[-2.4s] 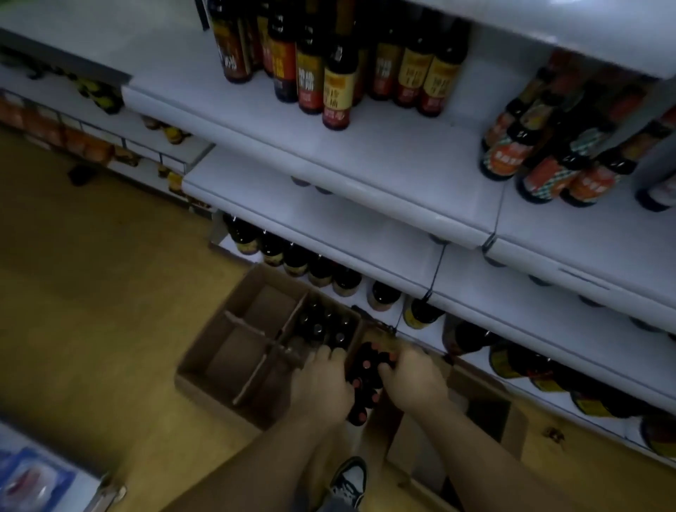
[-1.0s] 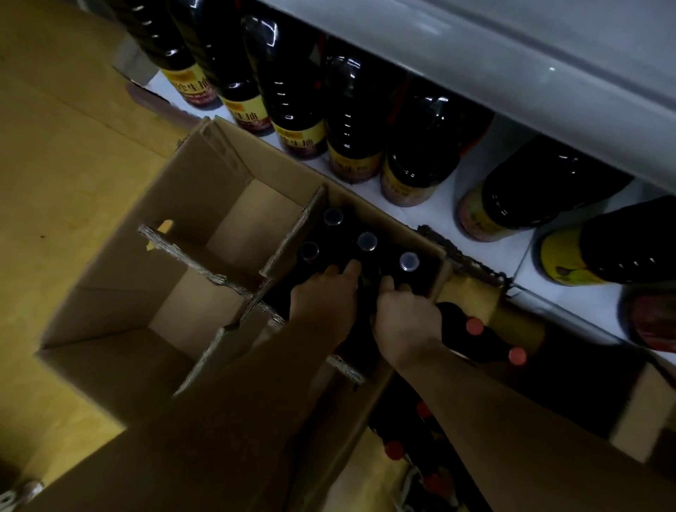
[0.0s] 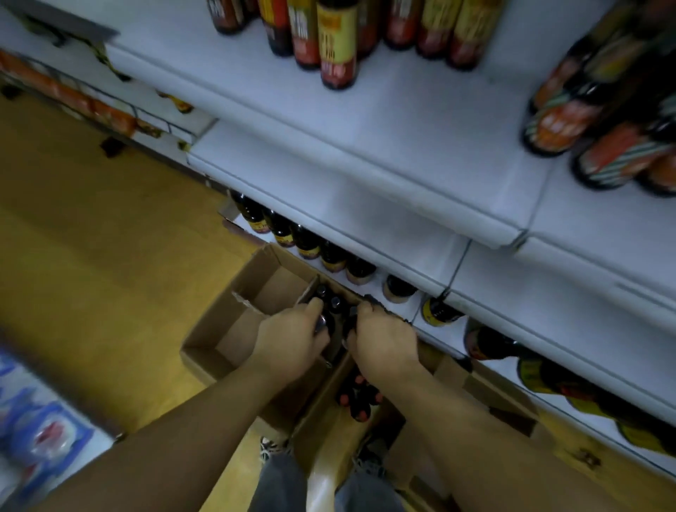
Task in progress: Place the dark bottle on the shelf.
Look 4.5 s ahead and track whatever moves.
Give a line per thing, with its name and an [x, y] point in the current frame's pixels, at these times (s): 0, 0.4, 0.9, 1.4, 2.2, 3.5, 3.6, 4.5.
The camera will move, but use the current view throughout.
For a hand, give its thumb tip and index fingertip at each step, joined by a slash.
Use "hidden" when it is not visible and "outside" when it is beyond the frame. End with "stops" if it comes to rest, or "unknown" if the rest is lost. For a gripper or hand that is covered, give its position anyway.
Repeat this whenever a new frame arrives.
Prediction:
dark soy sauce bottle with red and white label: [322, 326] [357, 383] [432, 450] hidden hidden hidden hidden outside
dark soy sauce bottle with red and white label: [352, 325] [421, 422] outside hidden hidden hidden hidden hidden
left hand: [328, 326]/[318, 320] [357, 343]/[339, 335] [427, 295]/[386, 281] unknown
right hand: [350, 326]/[361, 311] [396, 341]/[409, 321] [569, 259]/[642, 254] unknown

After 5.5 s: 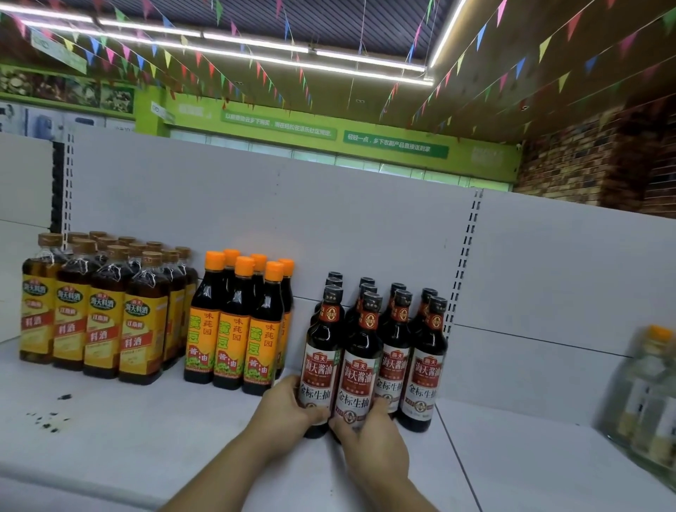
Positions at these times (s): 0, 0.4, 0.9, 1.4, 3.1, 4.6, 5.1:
dark soy sauce bottle with red and white label: [321, 364] [320, 366] [339, 395] stops
dark soy sauce bottle with red and white label: [358, 373] [358, 374] [375, 399] stops
left hand: [329, 418]/[318, 388] [332, 418]/[308, 398] [316, 451]/[313, 418] outside outside outside outside
right hand: [332, 415]/[362, 404] [329, 437]/[362, 409] [382, 463]/[397, 442] outside/[408, 504] outside outside outside

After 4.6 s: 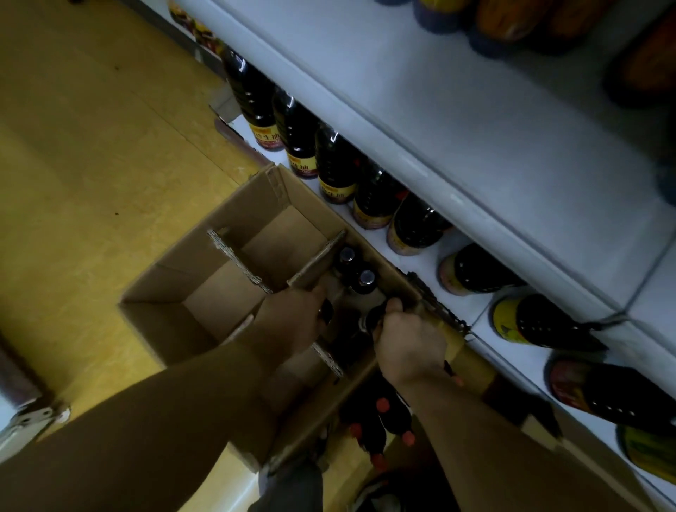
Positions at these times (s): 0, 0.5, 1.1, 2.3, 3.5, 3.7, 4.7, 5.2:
dark soy sauce bottle with red and white label: [325, 315] [308, 399] hidden hidden hidden hidden hidden hidden
dark soy sauce bottle with red and white label: [375, 320] [481, 458] hidden hidden hidden hidden hidden hidden
left hand: [326, 313]/[324, 290] [308, 389]/[300, 353] unknown
right hand: [380, 316]/[392, 299] [487, 399]/[488, 363] unknown

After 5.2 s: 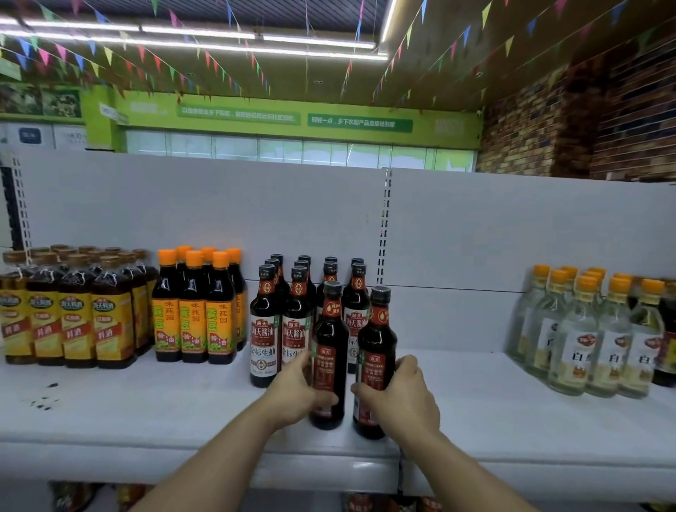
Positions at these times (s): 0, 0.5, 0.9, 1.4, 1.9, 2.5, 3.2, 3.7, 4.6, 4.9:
dark soy sauce bottle with red and white label: [328, 361] [331, 354] [331, 355] [328, 349] [324, 341] [322, 337] [324, 328] stops
dark soy sauce bottle with red and white label: [374, 367] [374, 358] [371, 356] [367, 350] [361, 342] [356, 336] [355, 330] stops
left hand: [336, 405]/[330, 360] [354, 385]/[315, 360] [342, 400]/[321, 370] [340, 391]/[319, 373] [340, 376]/[321, 374] [337, 374]/[314, 372] [314, 398]/[306, 385] [319, 422]/[307, 402] outside outside
right hand: [353, 382]/[392, 372] [373, 390]/[371, 362] [357, 387]/[375, 371] [363, 381]/[380, 367] [361, 372]/[374, 366] [354, 365]/[369, 366] [354, 411]/[361, 403] [353, 424]/[368, 423] outside outside

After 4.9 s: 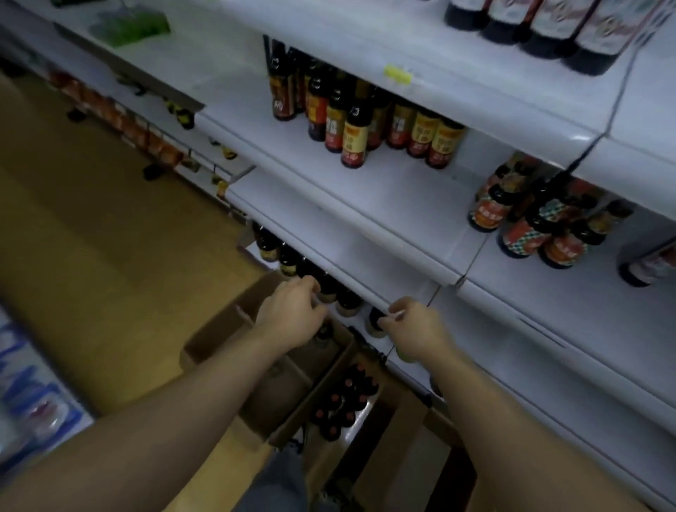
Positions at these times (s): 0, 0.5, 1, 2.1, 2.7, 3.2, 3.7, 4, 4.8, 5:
dark soy sauce bottle with red and white label: [313, 320] [313, 320] [313, 320] [315, 322] [310, 331] [306, 317] [301, 312] [313, 330] [364, 339] [371, 338]
dark soy sauce bottle with red and white label: [323, 333] [323, 333] [323, 333] [322, 331] [320, 336] [322, 330] [335, 326] [355, 336] [445, 349] [465, 354]
left hand: [323, 301]/[319, 292] [299, 323]/[297, 316] [306, 339]/[305, 327] [315, 323]/[314, 314] [310, 329]/[307, 319] [309, 317]/[306, 308] [309, 301]/[301, 295] [324, 296]/[310, 291] [385, 281]/[366, 269] [406, 261]/[385, 249]
right hand: [379, 315]/[388, 310] [337, 329]/[343, 322] [324, 334]/[326, 333] [319, 331]/[325, 326] [318, 334]/[325, 330] [325, 320]/[331, 320] [343, 310]/[348, 301] [360, 303]/[370, 298] [434, 274]/[473, 281] [459, 256]/[514, 276]

